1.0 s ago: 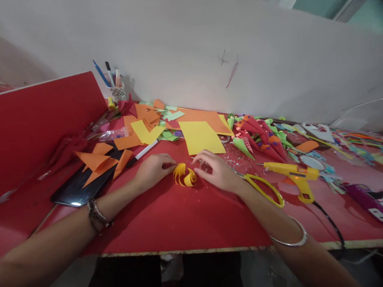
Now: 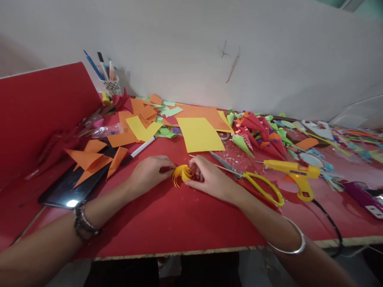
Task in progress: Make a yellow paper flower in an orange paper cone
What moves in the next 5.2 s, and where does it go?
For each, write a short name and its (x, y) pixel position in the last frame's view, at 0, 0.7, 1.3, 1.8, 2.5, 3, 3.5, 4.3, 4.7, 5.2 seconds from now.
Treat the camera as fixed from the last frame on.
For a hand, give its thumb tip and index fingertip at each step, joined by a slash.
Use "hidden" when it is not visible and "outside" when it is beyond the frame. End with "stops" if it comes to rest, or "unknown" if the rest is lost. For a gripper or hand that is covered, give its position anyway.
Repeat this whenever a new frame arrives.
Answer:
left hand: (174, 170)/(177, 171) (175, 170)/(176, 168) (177, 169)/(177, 168) (178, 171)/(175, 170) (177, 172)/(178, 172) (177, 173)/(175, 177) (179, 175)/(175, 181) (178, 176)/(170, 182) (180, 178)/(170, 185) (177, 174)/(178, 174)
right hand: (188, 183)/(190, 171) (187, 182)/(187, 174) (196, 168)/(189, 169) (193, 173)/(193, 172) (191, 175)/(190, 176) (191, 175)/(191, 179) (192, 173)/(193, 180) (191, 176)/(193, 182) (192, 175)/(194, 183) (191, 174)/(190, 176)

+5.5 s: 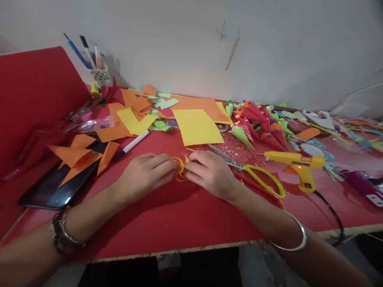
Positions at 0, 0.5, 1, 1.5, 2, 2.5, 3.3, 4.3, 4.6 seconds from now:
yellow paper flower: (180, 167) (180, 168) (179, 169) (180, 170) (179, 169) (180, 169) (172, 174) (174, 172) (175, 171)
left hand: (174, 171)/(172, 171) (174, 174)/(170, 175) (173, 173)/(173, 176) (174, 173)/(176, 171) (173, 175)/(173, 181) (174, 171)/(178, 171) (177, 189)/(182, 151) (119, 151)/(105, 150) (108, 155)/(107, 156)
right hand: (185, 170)/(185, 171) (187, 171)/(186, 176) (186, 173)/(185, 178) (185, 174)/(183, 174) (184, 175)/(188, 181) (185, 172)/(186, 176) (187, 176)/(180, 172) (183, 173)/(182, 158) (187, 169)/(183, 159)

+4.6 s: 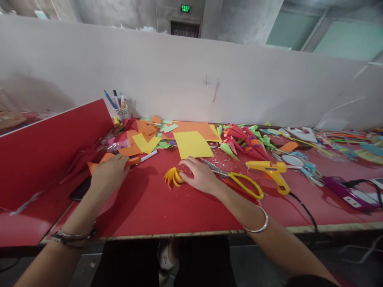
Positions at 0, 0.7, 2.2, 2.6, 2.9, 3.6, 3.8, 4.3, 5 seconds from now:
orange paper cone: (133, 161) (178, 165) (177, 165) (172, 160) (171, 159) (167, 156) (167, 156) (167, 160) (168, 160)
yellow hot glue gun: (269, 168) (269, 168) (269, 168) (269, 168) (270, 168) (231, 131) (206, 143) (201, 150) (202, 149)
left hand: (129, 165)/(128, 166) (183, 172)/(176, 177) (179, 169)/(176, 166) (178, 163)/(171, 163) (178, 162)/(170, 162) (171, 160)/(169, 158) (169, 159)/(169, 158) (172, 158)/(168, 161) (166, 159)/(167, 162)
right hand: (182, 173)/(180, 166) (183, 174)/(181, 170) (185, 171)/(182, 163) (305, 179)/(300, 190) (273, 177)/(286, 169) (222, 146)/(231, 141) (200, 157)/(209, 147) (202, 161)/(205, 156) (208, 158)/(208, 152)

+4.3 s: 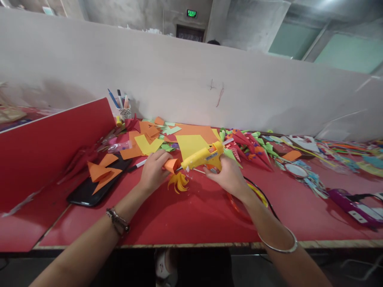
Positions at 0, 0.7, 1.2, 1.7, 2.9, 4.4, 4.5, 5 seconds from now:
orange paper cone: (172, 166) (171, 166) (171, 167) (172, 166) (172, 170) (169, 160) stops
left hand: (175, 163)/(171, 166) (168, 163)/(170, 166) (172, 165)/(170, 167) (177, 169)/(172, 171) (181, 172)/(174, 174) (167, 161)/(167, 157) (166, 160)/(166, 157) (163, 159)/(166, 151)
right hand: (206, 168)/(209, 162) (213, 164)/(212, 158) (214, 162)/(213, 151) (215, 161)/(214, 152) (210, 164)/(210, 152) (213, 164)/(208, 152) stops

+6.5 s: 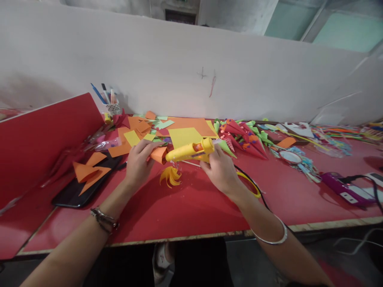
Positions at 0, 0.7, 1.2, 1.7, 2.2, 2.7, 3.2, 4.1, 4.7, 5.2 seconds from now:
orange paper cone: (159, 155) (160, 157) (160, 153) (161, 159) (163, 161) (164, 159) (161, 156) (156, 150) (144, 144) (159, 150)
yellow hot glue gun: (193, 151) (196, 147) (200, 147) (196, 153) (196, 152) (201, 148) (237, 136) (263, 163) stops
left hand: (155, 153)/(164, 145) (157, 156)/(166, 151) (158, 157)/(158, 159) (164, 163)/(160, 167) (165, 168)/(158, 171) (164, 167)/(157, 171) (164, 162)/(157, 165) (163, 155)/(153, 162) (157, 150)/(149, 154) (166, 159)/(160, 160)
right hand: (205, 159)/(200, 145) (196, 158)/(200, 143) (200, 153)/(206, 141) (201, 158)/(204, 147) (205, 154)/(204, 149) (209, 152)/(209, 146) (231, 143)/(238, 137) (271, 161)/(280, 150) (173, 186)/(165, 162) (179, 170)/(175, 170)

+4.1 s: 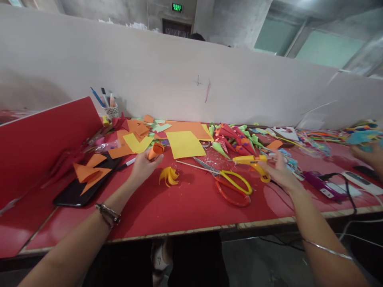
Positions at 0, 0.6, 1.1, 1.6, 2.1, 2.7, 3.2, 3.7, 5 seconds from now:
yellow paper flower: (169, 176) (169, 176) (173, 175) (175, 181) (184, 171) (183, 156) (183, 158) (183, 158) (181, 163)
orange paper cone: (156, 151) (145, 145) (159, 152) (159, 151) (162, 156) (169, 165) (171, 165) (171, 166) (169, 170)
left hand: (162, 156)/(153, 162) (157, 151)/(149, 155) (165, 160)/(159, 160) (163, 158)/(157, 160) (166, 162)/(163, 164) (171, 172)/(173, 172) (169, 173)/(172, 173) stops
right hand: (260, 161)/(268, 152) (172, 184)/(164, 162) (178, 170)/(174, 170) (175, 177)/(170, 175) (188, 162)/(185, 163) (193, 155)/(193, 154) (189, 159)/(186, 158) (185, 162)/(185, 155) (185, 162)/(182, 155)

